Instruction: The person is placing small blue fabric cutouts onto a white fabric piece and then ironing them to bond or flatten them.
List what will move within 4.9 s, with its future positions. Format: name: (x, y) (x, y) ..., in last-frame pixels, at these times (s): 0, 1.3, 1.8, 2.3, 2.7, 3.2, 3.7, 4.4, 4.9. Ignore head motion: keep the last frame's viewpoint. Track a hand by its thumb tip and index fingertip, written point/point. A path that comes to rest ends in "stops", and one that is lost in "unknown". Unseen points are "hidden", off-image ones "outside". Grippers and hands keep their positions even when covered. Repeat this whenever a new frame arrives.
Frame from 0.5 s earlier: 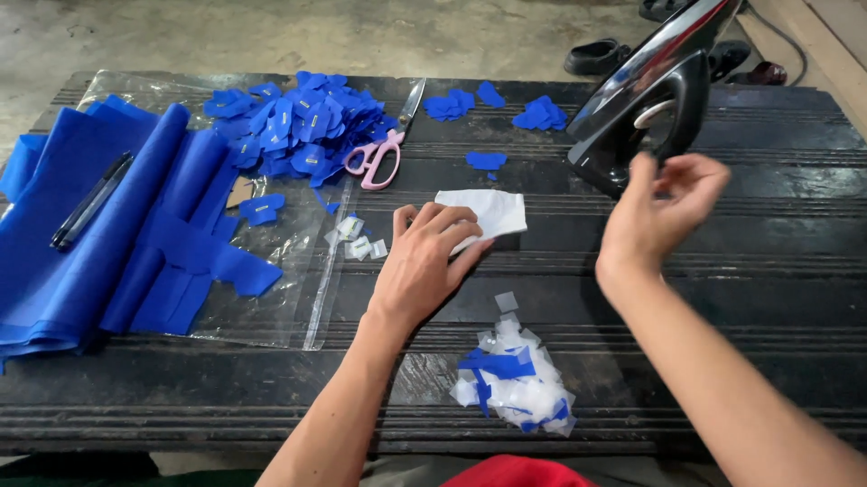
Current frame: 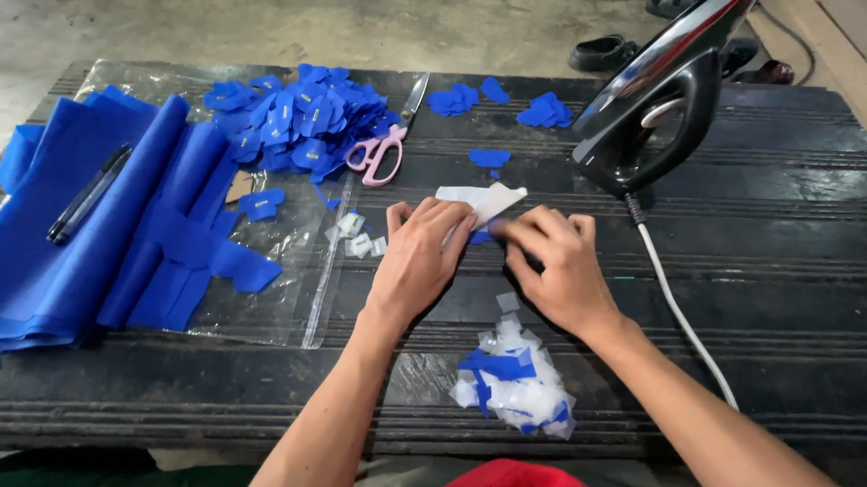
white fabric piece: (480, 203) (438, 181) (428, 176) stops
small clear backing film square: hidden (487, 227) (486, 229) (485, 231) (483, 230) (482, 230) (507, 297) (509, 310) (509, 310)
left hand: (471, 221)/(473, 228) (430, 223)/(435, 203) (441, 220)/(450, 196) (480, 245)/(476, 224) (480, 244)/(474, 225) (479, 245)/(473, 225) (479, 243)/(473, 226) (487, 246)/(491, 214) (478, 238)/(467, 176)
right hand: (508, 243)/(495, 236) (513, 246)/(501, 241) (508, 244)/(499, 240) (491, 231)/(494, 218) (492, 232)/(492, 221) (492, 233)/(494, 225) (515, 295)/(518, 283) (490, 230)/(490, 192) (507, 208)/(496, 194)

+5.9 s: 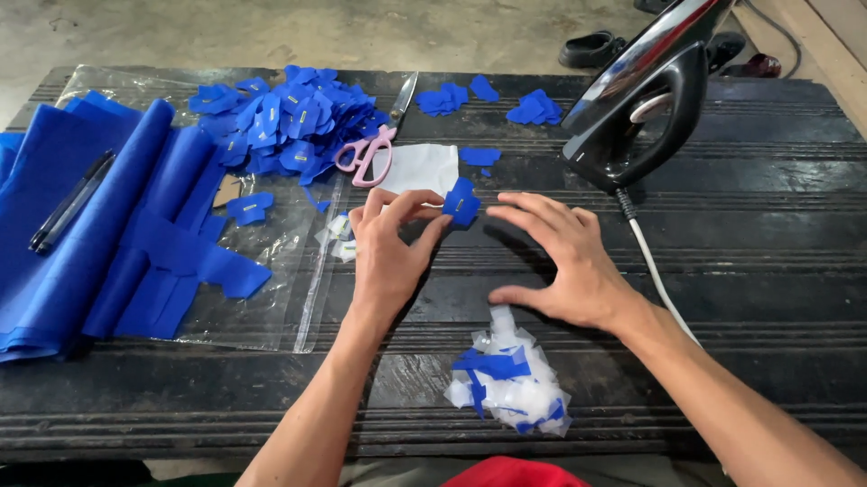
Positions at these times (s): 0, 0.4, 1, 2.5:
left hand: (450, 220)/(443, 204) (453, 221)/(449, 212) (291, 109)/(283, 120) (429, 220)/(440, 201)
right hand: (485, 301)/(491, 211) (500, 229)/(503, 200) (507, 219)/(505, 210) (529, 332)/(514, 341)

